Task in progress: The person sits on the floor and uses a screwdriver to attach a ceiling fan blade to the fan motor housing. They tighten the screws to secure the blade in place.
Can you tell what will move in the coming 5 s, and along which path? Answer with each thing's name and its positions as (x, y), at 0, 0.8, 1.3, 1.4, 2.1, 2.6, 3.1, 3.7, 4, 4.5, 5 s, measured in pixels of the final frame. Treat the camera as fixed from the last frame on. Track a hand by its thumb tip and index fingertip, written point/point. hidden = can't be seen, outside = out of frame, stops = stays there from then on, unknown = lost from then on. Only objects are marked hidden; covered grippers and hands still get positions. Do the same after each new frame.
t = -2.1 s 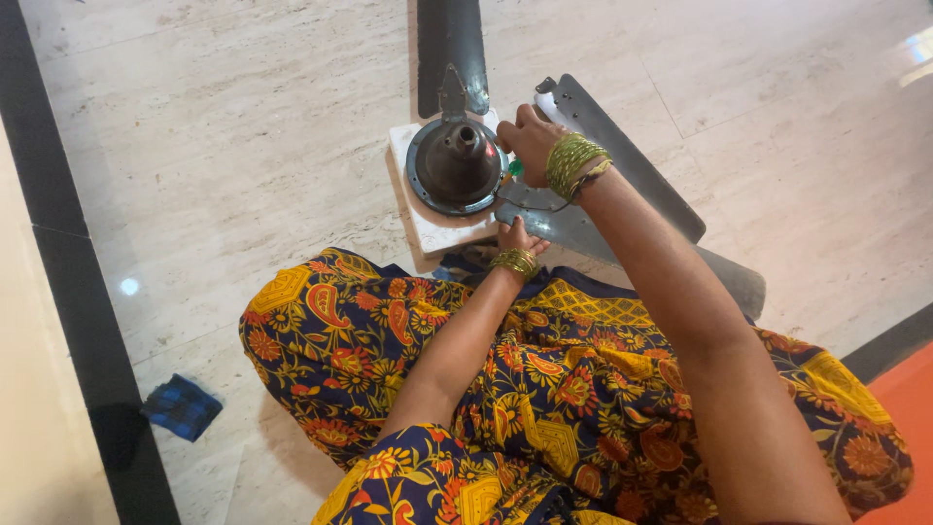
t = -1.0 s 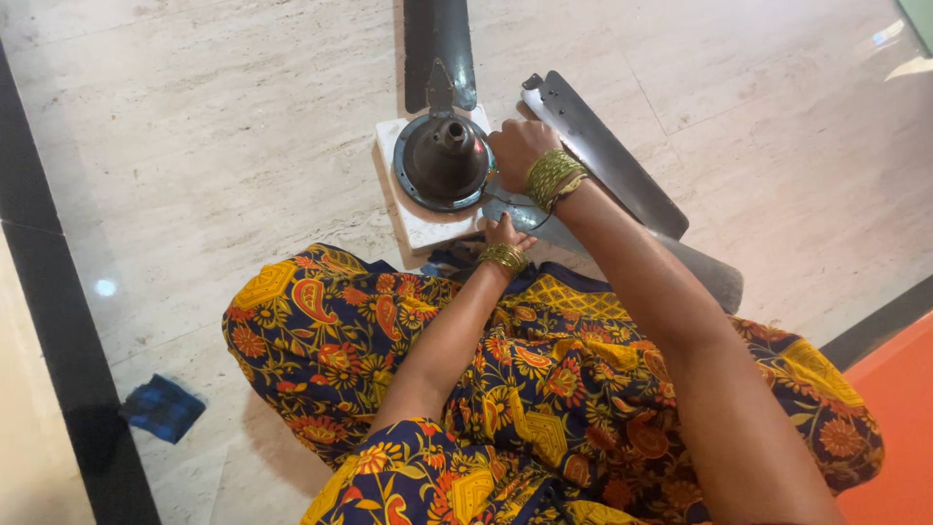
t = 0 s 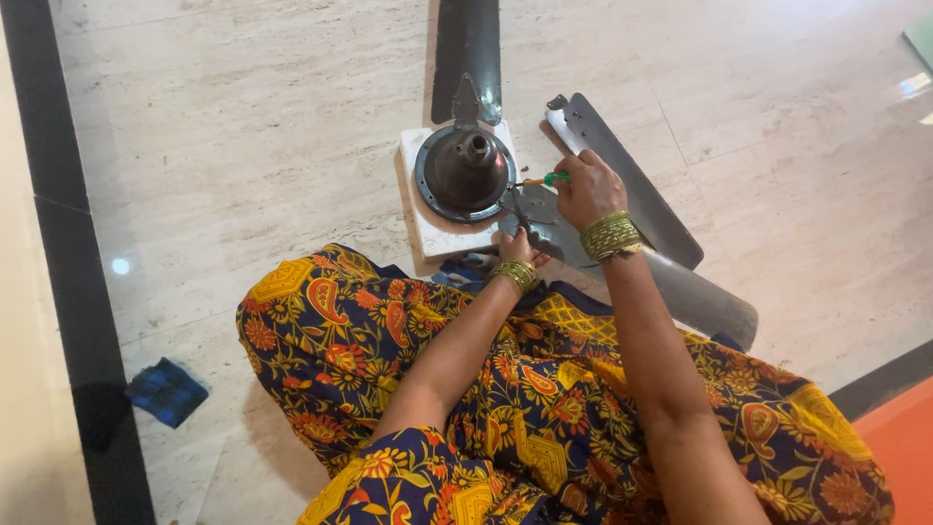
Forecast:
green-handled screwdriver: (548, 179) (549, 180) (542, 174) (534, 170) stops
right hand: (556, 181)/(559, 173) (557, 184)/(563, 175) (552, 172)/(554, 166) (542, 167)/(547, 161) (525, 160)/(547, 151) (536, 154)/(549, 146) (526, 153)/(549, 139) (528, 150)/(546, 130) (523, 145)/(550, 126) (531, 156)/(540, 129) (529, 159)/(527, 130)

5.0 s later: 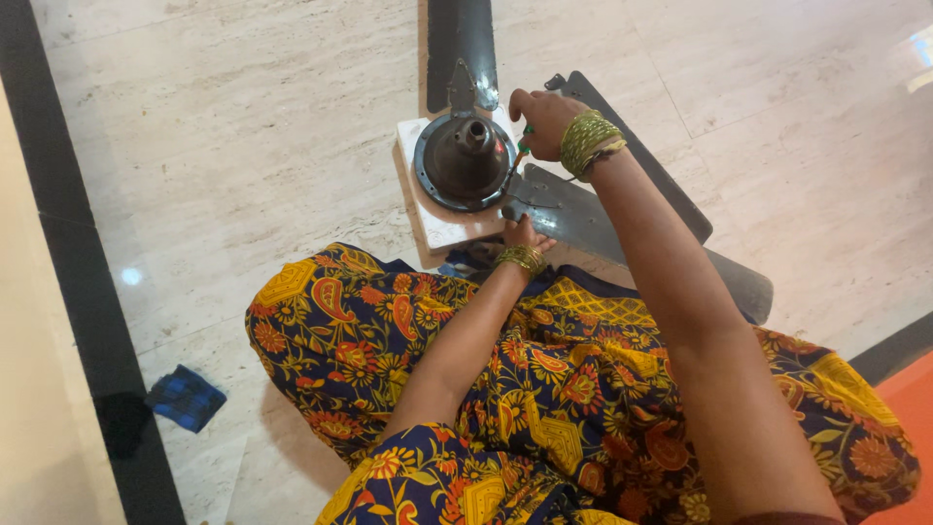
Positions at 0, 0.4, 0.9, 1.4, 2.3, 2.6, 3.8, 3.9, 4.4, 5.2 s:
green-handled screwdriver: (523, 146) (521, 146) (523, 148) (523, 143) (523, 166) (524, 164) (557, 229) (557, 234) (582, 233) (641, 170)
left hand: (526, 214)/(517, 215) (526, 213)/(517, 217) (526, 213)/(518, 214) (523, 212)/(517, 213) (523, 208)/(520, 212) (524, 211)/(519, 210) (456, 125)/(432, 121) (444, 120)/(423, 113) (472, 126)/(463, 112) (430, 143)/(432, 146)
right hand: (522, 140)/(518, 111) (519, 138)/(512, 102) (515, 130)/(530, 110) (518, 130)/(527, 101) (529, 148)/(534, 141) (529, 143)/(537, 131) (555, 231)/(564, 218) (555, 233)/(573, 221) (579, 228)/(592, 222) (635, 177)/(648, 169)

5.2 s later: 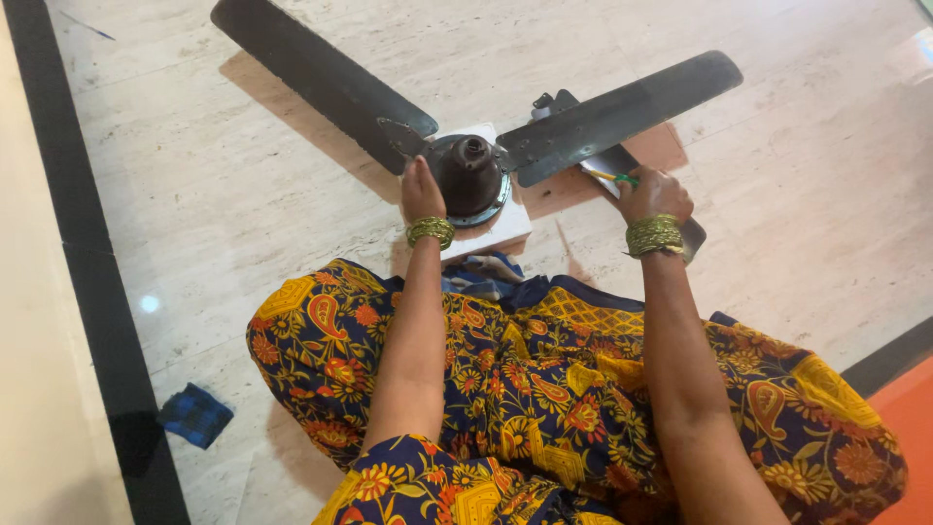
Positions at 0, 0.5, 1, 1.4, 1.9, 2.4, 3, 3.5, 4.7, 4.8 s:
green-handled screwdriver: (620, 178) (572, 177) (557, 156) (547, 142) (573, 228) (551, 234) stops
ceiling fan motor with attached blades: (465, 178) (461, 173) (462, 176) (463, 172) (469, 162) (456, 149) (456, 149) (456, 149) (445, 166) (449, 170)
small dark screw: hidden hidden hidden hidden (541, 183) (541, 183) (520, 180) (499, 177) hidden hidden
left hand: (421, 158)/(423, 160) (415, 180)/(404, 182) (424, 196)/(422, 200) (442, 206)/(440, 216) (460, 204)/(441, 192) (462, 209)/(443, 189) (449, 170)/(455, 168) (454, 193)/(477, 207) (377, 194)/(389, 205) (367, 207)/(383, 219)
right hand: (620, 185)/(632, 177) (589, 180)/(594, 179) (563, 130)/(572, 129) (557, 153)/(567, 150) (580, 237)/(583, 236) (549, 201)/(550, 191) (520, 172)/(516, 170) (505, 186)/(501, 180) (429, 161)/(482, 110) (444, 184)/(505, 147)

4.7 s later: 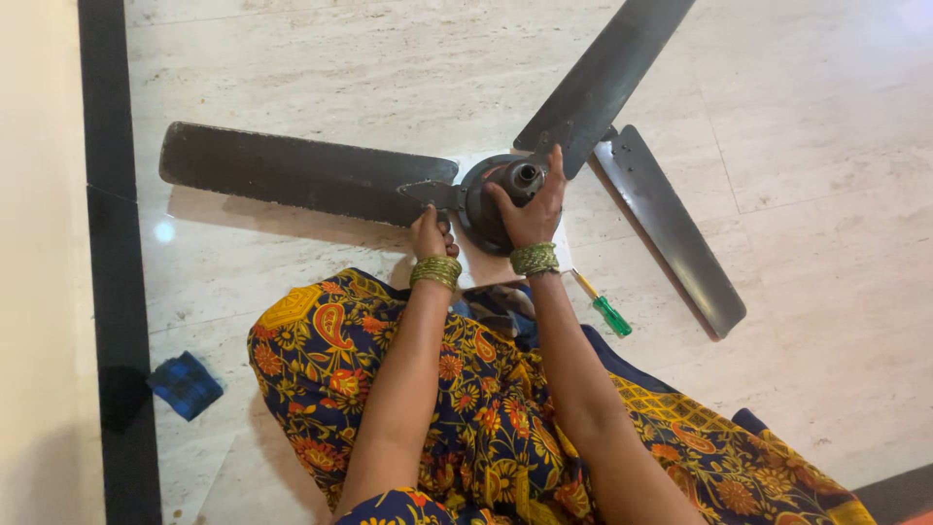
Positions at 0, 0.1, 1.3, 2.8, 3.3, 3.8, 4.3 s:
dark brown fan blade: (671, 229) (671, 229) (662, 222) (604, 316) (585, 317) (578, 342) (578, 342)
left hand: (426, 203)/(436, 217) (413, 211)/(426, 227) (414, 213)/(430, 218) (559, 277)/(553, 299) (526, 257)/(510, 270) (499, 223)/(538, 232) (507, 228)/(531, 236)
right hand: (490, 188)/(560, 149) (499, 213)/(573, 189) (669, 265)/(674, 260) (625, 292)/(616, 292) (600, 293)/(606, 288) (547, 270)/(539, 262) (548, 259)/(550, 254)

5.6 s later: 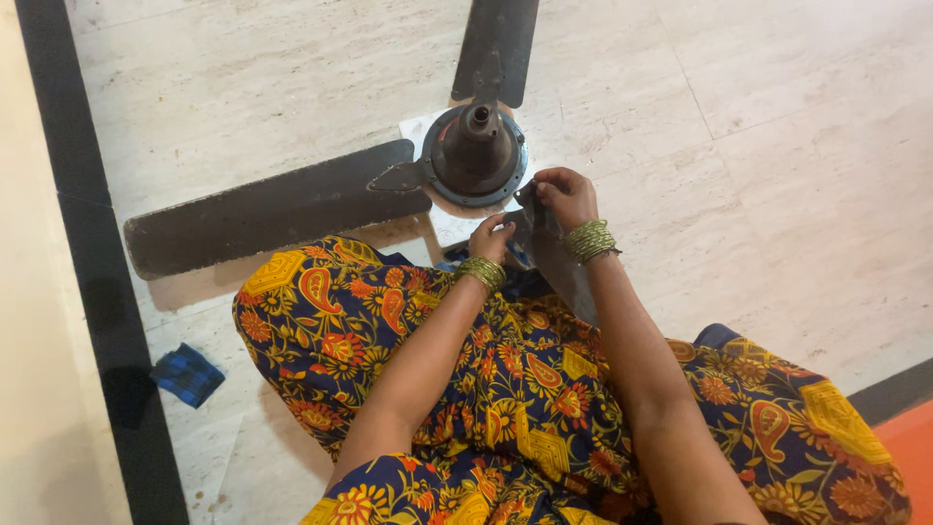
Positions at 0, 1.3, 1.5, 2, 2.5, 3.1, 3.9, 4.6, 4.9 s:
dark brown fan blade: (560, 262) (565, 258) (567, 259) (565, 260) (577, 262) (671, 284) (630, 264) stops
left hand: (513, 225)/(509, 215) (518, 223)/(516, 213) (518, 222)/(516, 212) (515, 222)/(514, 214) (521, 220)/(525, 223) (535, 226)/(538, 245) (510, 215)/(519, 230) stops
right hand: (541, 186)/(537, 179) (547, 186)/(564, 165) (547, 188)/(555, 168) (544, 186)/(544, 187) (549, 186)/(548, 185) (542, 192)/(546, 190) (522, 184)/(527, 180) stops

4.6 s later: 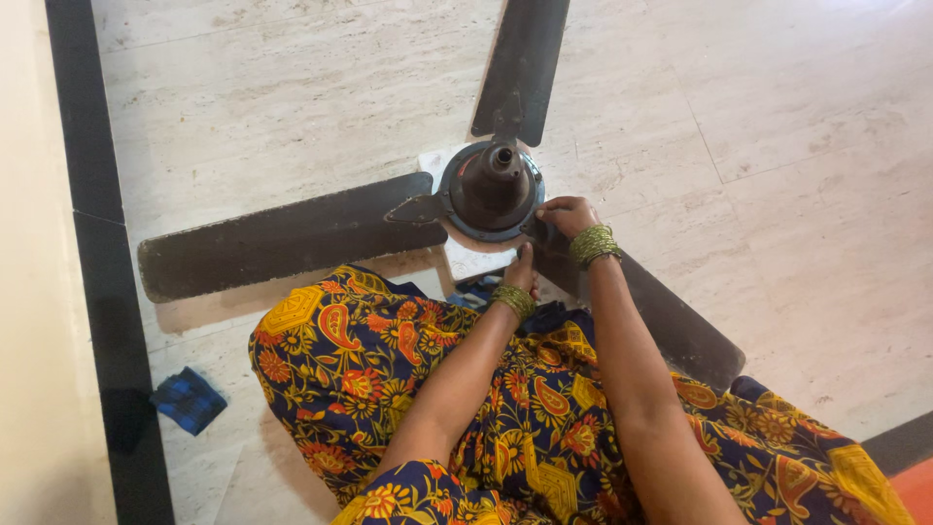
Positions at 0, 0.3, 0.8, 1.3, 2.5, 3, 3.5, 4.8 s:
dark brown fan blade: (649, 305) (648, 305) (650, 307) (646, 313) (623, 317) stops
left hand: (526, 243)/(534, 262) (525, 244)/(533, 259) (526, 245)/(533, 261) (523, 243)/(530, 260) (516, 236)/(514, 259) (519, 235)/(519, 261) stops

